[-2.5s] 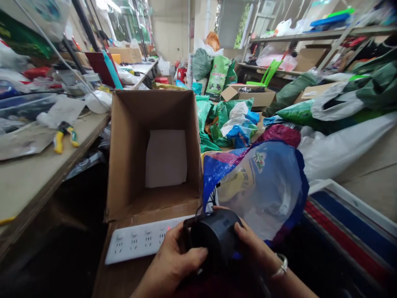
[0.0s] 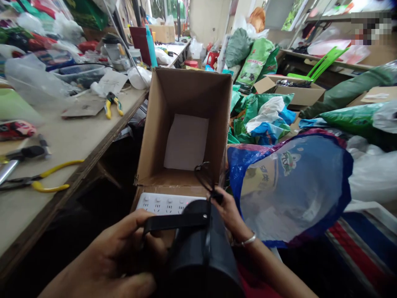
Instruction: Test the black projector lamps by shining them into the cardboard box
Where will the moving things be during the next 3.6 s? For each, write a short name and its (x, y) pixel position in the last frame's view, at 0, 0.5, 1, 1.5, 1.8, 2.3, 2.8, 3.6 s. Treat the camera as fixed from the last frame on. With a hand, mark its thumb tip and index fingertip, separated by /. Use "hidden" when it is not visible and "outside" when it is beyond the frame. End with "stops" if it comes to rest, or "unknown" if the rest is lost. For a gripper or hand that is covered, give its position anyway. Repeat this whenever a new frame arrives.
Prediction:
black projector lamp: (200, 248) (173, 191) (180, 181) (184, 182) (185, 182) (191, 183) (194, 187) (207, 206)
left hand: (157, 269)/(157, 237) (154, 198)/(146, 190) (165, 191)/(157, 182) (170, 189)/(162, 179) (170, 189)/(162, 179) (176, 192)/(170, 184) (188, 209)/(191, 201) (184, 218)/(197, 207)
right hand: (214, 192)/(214, 195) (211, 208)/(206, 208) (213, 219)/(203, 214) (206, 213)/(202, 213) (203, 212)/(201, 211) (203, 208)/(202, 210) (213, 198)/(212, 190) (226, 207)/(213, 194)

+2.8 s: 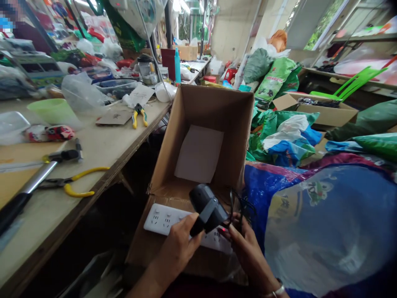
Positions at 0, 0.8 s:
black projector lamp: (208, 208) (225, 236)
left hand: (201, 233)/(205, 224) (199, 246)/(216, 238)
right hand: (230, 225)/(227, 214) (246, 240)/(230, 220)

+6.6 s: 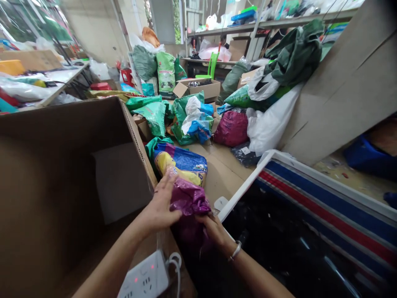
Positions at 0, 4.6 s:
blue, yellow and pink printed sack: (183, 186) (199, 135)
right hand: (196, 217)/(197, 222) (201, 198)/(197, 193)

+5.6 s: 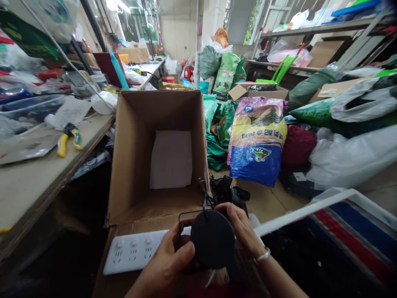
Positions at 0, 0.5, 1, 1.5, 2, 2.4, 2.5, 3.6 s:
black projector lamp: (212, 238) (188, 247) (153, 217) (150, 217) (159, 211) (164, 213) (164, 212) (182, 224)
left hand: (195, 246)/(199, 223) (170, 260)/(168, 225) (135, 234)/(132, 220) (131, 235)/(131, 220) (141, 233)/(140, 211) (143, 232)/(145, 209) (143, 232)/(146, 207) (177, 255)/(169, 227)
right hand: (221, 204)/(217, 202) (223, 199)/(225, 204) (191, 234)/(191, 230) (190, 246)/(185, 245) (192, 250)/(187, 250) (187, 252)/(189, 250) (186, 252)/(188, 248) (195, 235)/(192, 215)

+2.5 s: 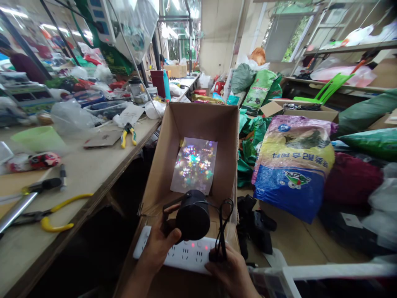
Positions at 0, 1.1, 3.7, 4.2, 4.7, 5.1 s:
black projector lamp: (193, 215) (212, 232) hidden hidden (229, 246) (305, 273)
small mallet with yellow tip: hidden hidden (71, 220) (75, 183) (249, 189) outside
left hand: (181, 228)/(179, 206) (204, 263)/(202, 231) unknown
right hand: (208, 263)/(210, 260) (227, 247)/(222, 226) unknown

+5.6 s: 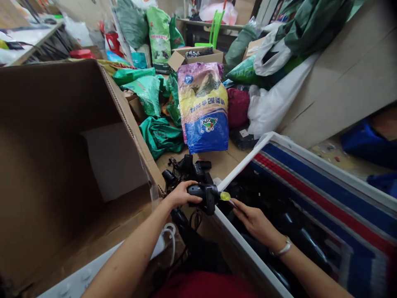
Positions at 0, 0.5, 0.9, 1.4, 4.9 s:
black projector lamp: (202, 197) (202, 199) (199, 188) (190, 191) hidden
small mallet with yellow tip: (234, 204) (241, 210) (256, 192) (241, 189) hidden
left hand: (200, 195)/(200, 186) (202, 202)/(200, 185) (190, 182)/(194, 190) (190, 195)/(182, 188) unknown
right hand: (236, 210)/(226, 198) (242, 210)/(235, 201) (251, 195)/(246, 188) (222, 210)/(234, 197) unknown

